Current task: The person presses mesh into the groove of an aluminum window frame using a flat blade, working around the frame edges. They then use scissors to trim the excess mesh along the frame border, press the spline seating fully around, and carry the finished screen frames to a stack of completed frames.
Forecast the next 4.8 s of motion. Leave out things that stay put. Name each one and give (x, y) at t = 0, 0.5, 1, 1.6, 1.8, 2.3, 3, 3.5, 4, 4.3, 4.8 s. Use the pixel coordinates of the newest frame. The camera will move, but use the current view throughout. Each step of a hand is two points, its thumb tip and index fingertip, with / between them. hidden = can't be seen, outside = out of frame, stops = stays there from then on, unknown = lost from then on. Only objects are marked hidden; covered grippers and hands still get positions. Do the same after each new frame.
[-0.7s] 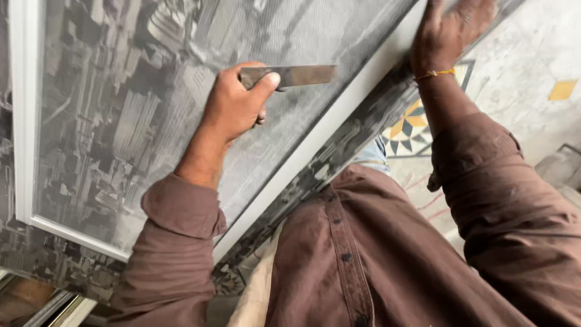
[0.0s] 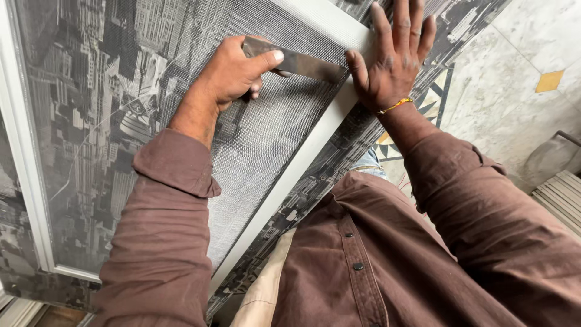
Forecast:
metal try square: (286, 61) (292, 54) (291, 80) (291, 110) (265, 110) (262, 126) (262, 147) (270, 241) (324, 288) (336, 266) outside
left hand: (276, 55)/(273, 48) (283, 50)/(282, 44) (290, 81)/(290, 82) (300, 117)/(292, 117) (263, 112)/(262, 108) (259, 127)/(260, 122) (267, 145)/(263, 135) (271, 236)/(271, 221) (337, 292)/(345, 276) (341, 261)/(342, 245) (302, 189)/(278, 186)
right hand: (347, 48)/(378, 6) (344, 56)/(377, 8) (350, 49)/(374, 7) (342, 50)/(372, 4) (342, 50)/(375, 4) (341, 47)/(373, 3) (340, 41)/outside (380, 47)/outside (360, 275)/(340, 245) (375, 259)/(366, 251) (502, 1)/outside

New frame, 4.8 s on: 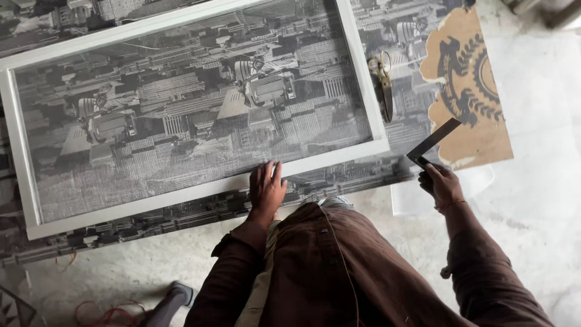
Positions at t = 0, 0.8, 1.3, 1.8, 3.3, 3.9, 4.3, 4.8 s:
metal try square: (429, 144) (432, 125) stops
brass-handled scissors: (385, 82) (385, 73) (383, 82) (401, 114) (343, 184) (350, 171) (353, 176) (397, 198)
left hand: (285, 181)/(279, 162) (269, 186)/(262, 167) (271, 186)/(264, 168) (273, 188)/(264, 169) (336, 177)/(343, 177) (344, 168)/(351, 168) (353, 172)/(358, 180) (350, 141)/(365, 130)
right hand: (428, 163)/(424, 162) (383, 101)/(400, 87) (379, 104)/(392, 98) (410, 132)/(407, 132) (365, 204)/(373, 189) (384, 192)/(386, 184) (357, 203)/(364, 182) (380, 214)/(383, 211)

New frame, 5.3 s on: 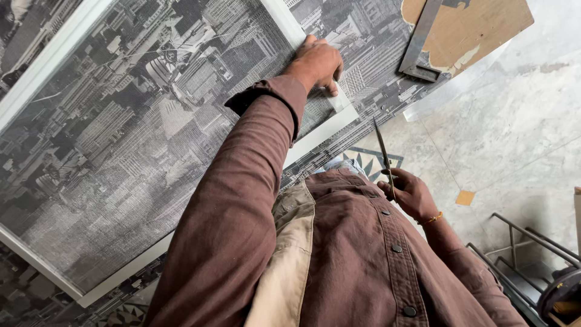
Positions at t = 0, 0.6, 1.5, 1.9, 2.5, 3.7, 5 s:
brass-handled scissors: (386, 162) (374, 159) (360, 136) (359, 133) (357, 133) (353, 117) (349, 112)
left hand: (336, 99)/(334, 82) (340, 89)/(338, 78) (295, 149)/(279, 129) stops
right hand: (380, 183)/(384, 173) (372, 182)/(381, 166) (360, 159)/(368, 139) (356, 156)/(365, 135) (351, 156)/(362, 137) (348, 142)/(364, 127) (343, 138)/(359, 122)

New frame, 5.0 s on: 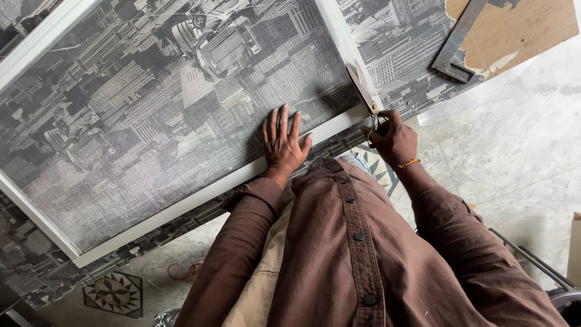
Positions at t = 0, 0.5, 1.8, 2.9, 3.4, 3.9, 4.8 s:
brass-handled scissors: (372, 106) (373, 104) (368, 90) (362, 70) (363, 67) (364, 67) (350, 41)
right hand: (362, 131)/(381, 118) (364, 131)/(380, 118) (356, 115)/(381, 114) (351, 99)/(376, 91) (352, 96)/(376, 89) (350, 94)/(375, 90) (339, 70)/(367, 64)

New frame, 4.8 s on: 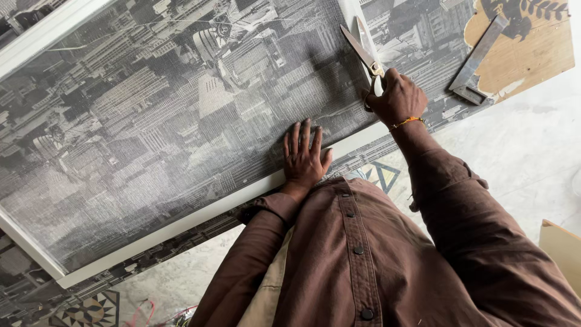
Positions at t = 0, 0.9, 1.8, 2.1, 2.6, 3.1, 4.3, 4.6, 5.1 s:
brass-handled scissors: (374, 67) (372, 61) (369, 48) (366, 43) (365, 37) (365, 36) (357, 13) outside outside
left hand: (330, 150)/(319, 126) (329, 151)/(318, 126) (325, 154)/(314, 128) (310, 159)/(295, 133) stops
right hand: (362, 94)/(389, 90) (358, 90)/(383, 84) (355, 79)/(381, 66) (354, 72)/(380, 58) (353, 66)/(376, 58) (353, 66)/(379, 61) (339, 46)/(368, 36) (334, 33)/(364, 22) (335, 29)/(363, 22)

